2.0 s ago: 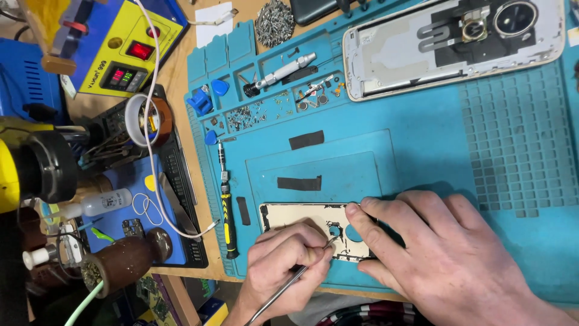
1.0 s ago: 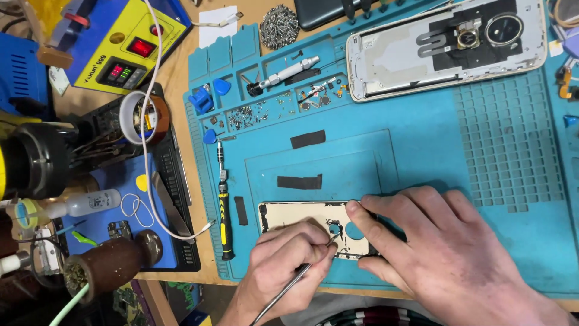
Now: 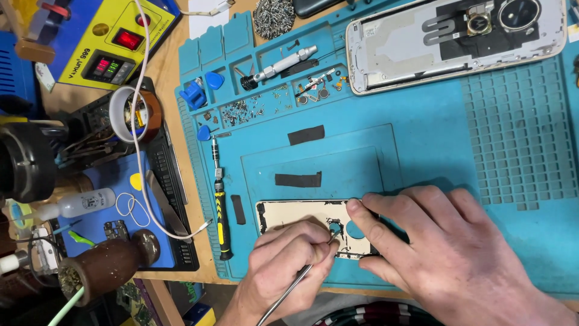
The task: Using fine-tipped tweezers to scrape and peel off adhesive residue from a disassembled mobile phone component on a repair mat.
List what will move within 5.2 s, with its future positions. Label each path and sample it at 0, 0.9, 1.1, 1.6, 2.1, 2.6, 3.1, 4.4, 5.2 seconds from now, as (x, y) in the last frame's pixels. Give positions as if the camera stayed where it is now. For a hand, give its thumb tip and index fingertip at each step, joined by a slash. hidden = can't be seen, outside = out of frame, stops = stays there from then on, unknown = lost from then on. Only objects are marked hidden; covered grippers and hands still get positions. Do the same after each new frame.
left hand: (337, 242)/(321, 256) (336, 243)/(316, 257) (335, 240)/(315, 256) (337, 242)/(316, 258) (338, 241)/(314, 259) (336, 247)/(314, 261) (340, 243)/(314, 259) (336, 243)/(308, 261) (335, 238)/(314, 253)

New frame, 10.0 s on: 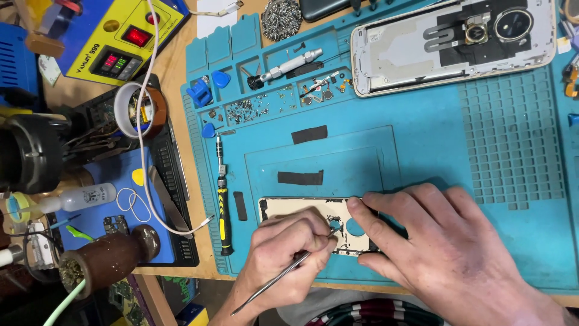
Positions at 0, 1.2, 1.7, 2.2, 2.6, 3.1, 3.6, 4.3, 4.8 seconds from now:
left hand: (335, 236)/(309, 254) (335, 237)/(310, 253) (332, 236)/(308, 254) (340, 239)/(318, 251) (334, 234)/(309, 251) (336, 236)/(313, 251) (341, 235)/(321, 249) (341, 239)/(319, 253) (341, 237)/(318, 253)

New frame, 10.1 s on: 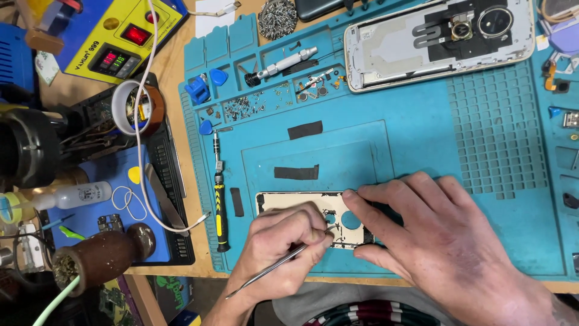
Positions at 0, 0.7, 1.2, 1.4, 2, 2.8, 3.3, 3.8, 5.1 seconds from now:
gold phone back cover: (315, 212) (291, 223) (278, 218) (289, 216) (291, 213) (296, 221) (296, 221) (301, 219) (317, 206)
thin metal scraping tool: (278, 263) (241, 313) (256, 258) (254, 255) (263, 250) (225, 276) (213, 281) (245, 293) (226, 283)
left hand: (331, 233)/(303, 247) (288, 278)/(264, 267) (250, 270)/(265, 248) (246, 268)/(263, 251) (254, 268)/(272, 253) outside/(247, 282) outside/(253, 280) (262, 288)/(262, 269) (262, 260)/(258, 261)
right hand: (354, 247)/(352, 200) (320, 248)/(308, 221) (307, 225)/(309, 234) (335, 220)/(330, 228) (331, 221)/(334, 234) (381, 179)/(367, 162) (379, 186)/(389, 192) (334, 246)/(334, 204) (310, 236)/(307, 200)

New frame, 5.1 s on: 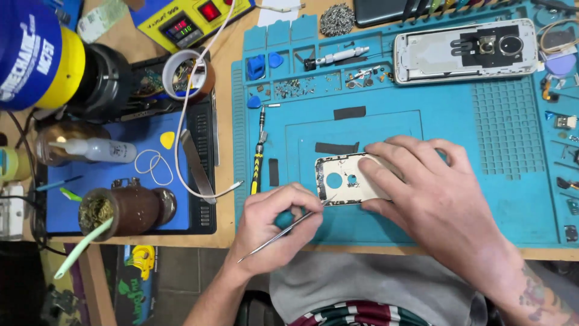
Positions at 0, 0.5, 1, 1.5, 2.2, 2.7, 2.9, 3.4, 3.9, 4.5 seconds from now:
thin metal scraping tool: (284, 232) (305, 203) (323, 205) (327, 203) (326, 202) stops
left hand: (320, 214)/(318, 213) (346, 178)/(335, 184) (351, 174)/(331, 186) stops
right hand: (360, 200)/(365, 165) (404, 191)/(376, 174) (405, 189)/(372, 166) (389, 203)/(369, 169) (390, 194)/(370, 167) (394, 194)/(371, 166) (395, 193)/(372, 168) (395, 192)/(372, 169) (393, 191)/(371, 168) (392, 196)/(371, 169)

